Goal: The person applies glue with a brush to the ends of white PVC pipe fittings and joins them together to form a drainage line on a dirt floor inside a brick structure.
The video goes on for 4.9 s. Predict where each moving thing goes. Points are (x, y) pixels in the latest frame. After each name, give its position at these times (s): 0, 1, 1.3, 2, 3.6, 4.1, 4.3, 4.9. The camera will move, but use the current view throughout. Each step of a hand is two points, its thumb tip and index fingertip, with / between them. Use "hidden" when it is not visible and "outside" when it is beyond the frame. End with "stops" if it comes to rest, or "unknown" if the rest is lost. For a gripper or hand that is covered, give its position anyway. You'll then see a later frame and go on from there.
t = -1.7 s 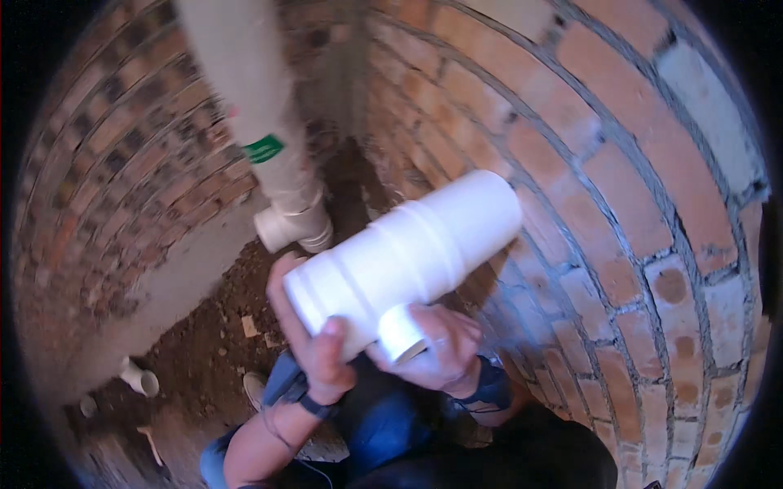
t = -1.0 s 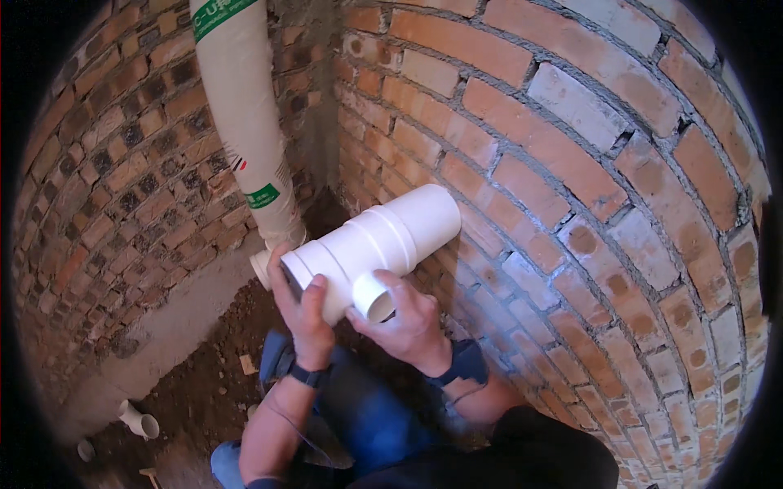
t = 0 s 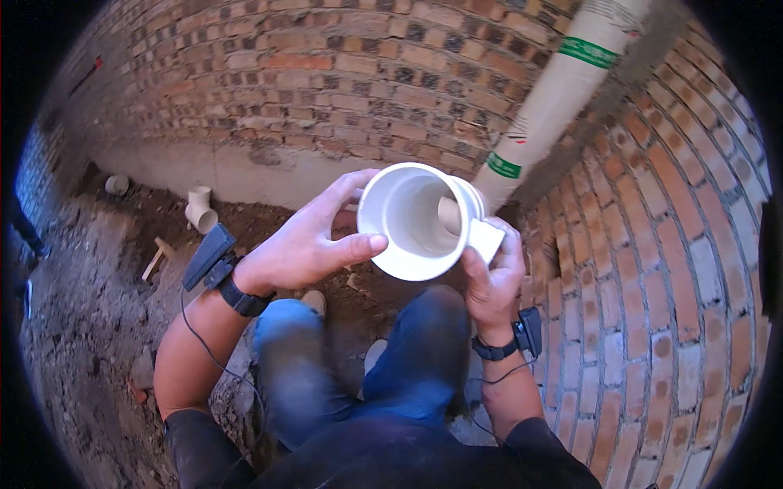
white PVC tee fitting with short pipe: (426, 222) (347, 239) (350, 248) (364, 266) (373, 260) (364, 242) (363, 235) (348, 229)
wooden-handled glue brush: hidden hidden hidden (429, 338) (445, 269) (436, 236) (430, 229) (417, 243)
left hand: (385, 241)/(380, 171) (312, 219)/(314, 219) (320, 220)/(326, 231) (332, 234)/(339, 241) (349, 229)/(352, 224) (329, 215)/(337, 222) (325, 209)/(333, 216) (307, 198)/(317, 204)
right hand: (463, 246)/(485, 218) (422, 281)/(428, 283) (464, 325)/(469, 325) (427, 331)/(432, 326) (466, 265)/(463, 268) (457, 233)/(456, 236) (452, 229)/(451, 232) (438, 247)/(435, 247)

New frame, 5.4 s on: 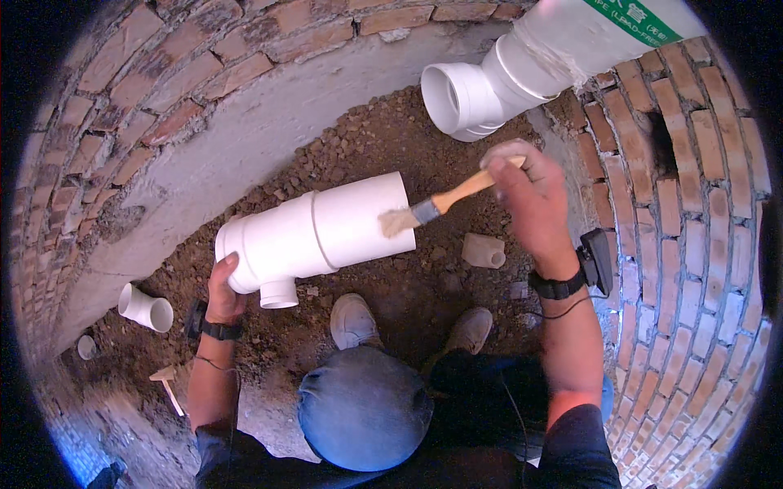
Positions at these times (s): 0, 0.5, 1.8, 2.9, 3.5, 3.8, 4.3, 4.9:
white PVC tee fitting with short pipe: (316, 235) (296, 215) (335, 220) (321, 217) (284, 235) stops
wooden-handled glue brush: (448, 199) (425, 196) (501, 259) (519, 280) (421, 136) (414, 101) (415, 144) (420, 122)
left hand: (233, 253)/(244, 220) (222, 242)/(238, 226) (255, 230)/(271, 219) (250, 238)/(267, 224) (216, 268)/(234, 252) (216, 266)/(232, 250) stops
right hand: (499, 151)/(490, 155) (465, 170)/(461, 169) (509, 265)/(504, 253) (535, 295)/(530, 300) (409, 155)/(402, 156) (401, 119)/(392, 115) (391, 159)/(384, 154) (400, 131)/(393, 129)

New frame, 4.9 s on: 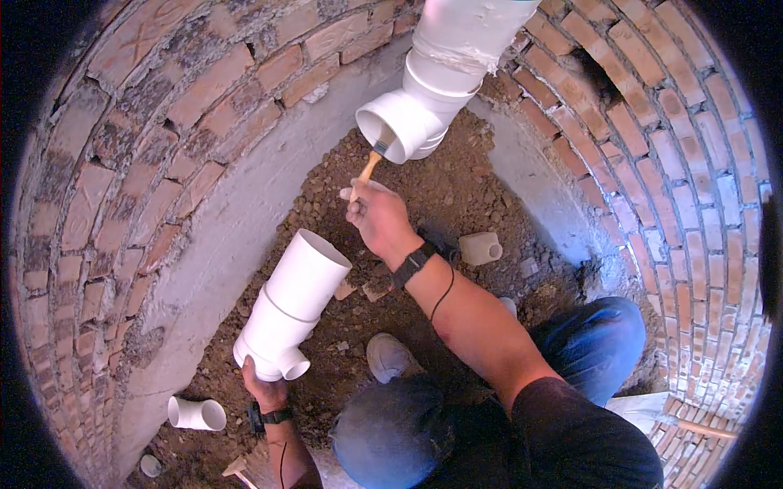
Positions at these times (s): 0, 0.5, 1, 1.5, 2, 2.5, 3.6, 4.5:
white PVC tee fitting with short pipe: (291, 306) (289, 309) (293, 305) (296, 306) (297, 296) (297, 250) (315, 207) (316, 193)
wooden-handled glue brush: (372, 163) (351, 146) (376, 176) (361, 154) (398, 196) (520, 248) hidden hidden
left hand: (244, 356)/(252, 335) (244, 358)/(254, 337) (245, 354)/(256, 333) (248, 353)/(258, 332) (247, 342)/(257, 325) (236, 302)/(245, 283) (249, 258)/(255, 243) (261, 240)/(241, 219)
right hand: (358, 179)/(352, 179) (342, 174)/(331, 182) (362, 199)/(351, 200) (355, 175)/(351, 185) (400, 223)/(394, 230) (545, 247)/(549, 244) (506, 172)/(511, 165) (500, 42)/(471, 40)

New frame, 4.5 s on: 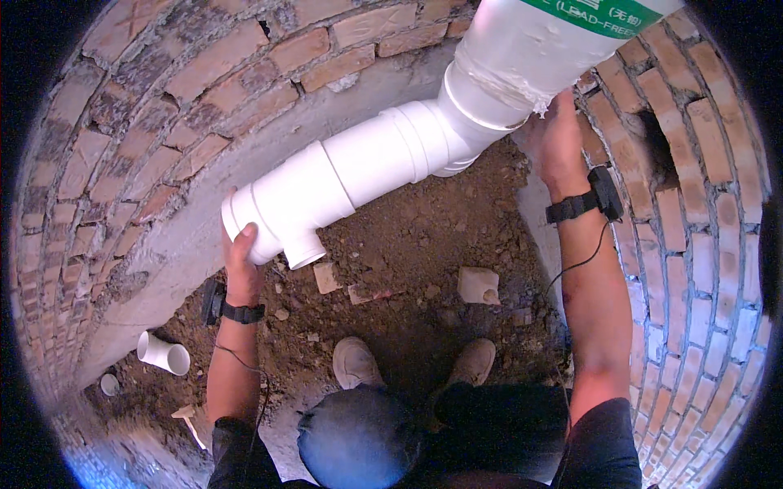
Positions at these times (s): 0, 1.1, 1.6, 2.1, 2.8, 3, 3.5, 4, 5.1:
left hand: (249, 223)/(241, 192) (251, 208)/(257, 184) (247, 216)/(249, 185) (243, 222)/(240, 190) (255, 212)/(247, 181) (252, 212)/(248, 175) (251, 201)/(247, 174) (270, 204)/(267, 214) (278, 185)/(292, 191)
right hand: (564, 77)/(533, 65) (578, 80)/(550, 70) (549, 92)/(532, 78) (543, 92)/(528, 80) (552, 87)/(527, 79) (549, 74)/(526, 67) (492, 210)/(488, 210) (380, 255)/(373, 256) (362, 266)/(339, 249)

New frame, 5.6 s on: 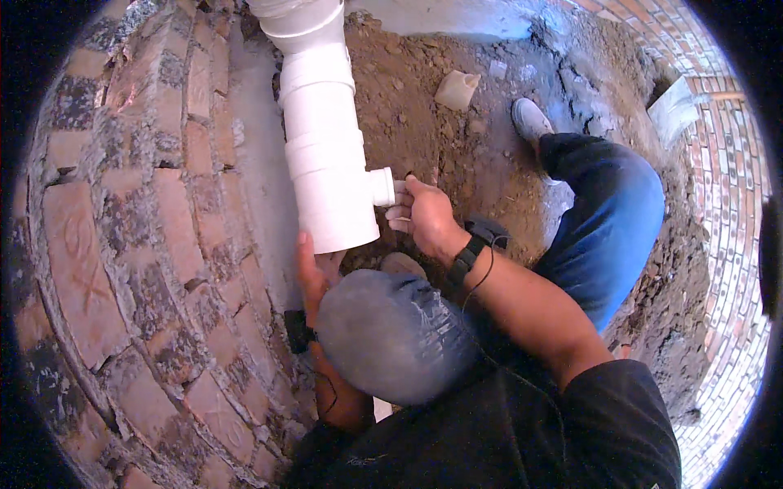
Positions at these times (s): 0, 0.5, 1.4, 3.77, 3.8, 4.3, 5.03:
white PVC tee fitting with short pipe: (330, 177) (327, 177) (328, 166) (339, 136) (333, 141) (324, 177) (333, 172)
left hand: (299, 230)/(316, 213) (307, 229)/(325, 218) (317, 224)/(333, 219) (332, 208)/(320, 206) (332, 207)/(319, 205) (307, 223)/(318, 208) (306, 219)/(319, 206)
right hand: (411, 173)/(388, 184) (387, 159)/(374, 179) (374, 159)/(380, 169) outside/(329, 3) outside/(332, 0) unknown

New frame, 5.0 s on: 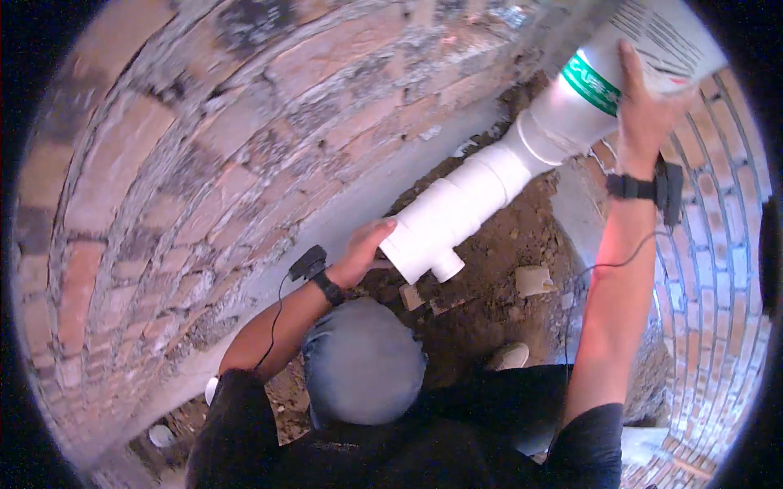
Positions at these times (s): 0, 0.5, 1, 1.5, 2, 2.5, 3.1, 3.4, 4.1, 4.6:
white PVC tee fitting with short pipe: (434, 222) (419, 228) (419, 228) (419, 228) (434, 217) (432, 222) (435, 224) (440, 219) (425, 213) (430, 217)
left hand: (380, 219)/(391, 224) (357, 279)/(366, 267) (375, 298)/(379, 283) (367, 265)/(363, 234) (374, 258)/(361, 228) (387, 244)/(378, 232) (360, 228)/(374, 222) (370, 231)/(381, 226) (377, 240)/(367, 227) (368, 242)/(362, 228)
right hand: (613, 39)/(645, 40) (618, 67)/(634, 59) unknown

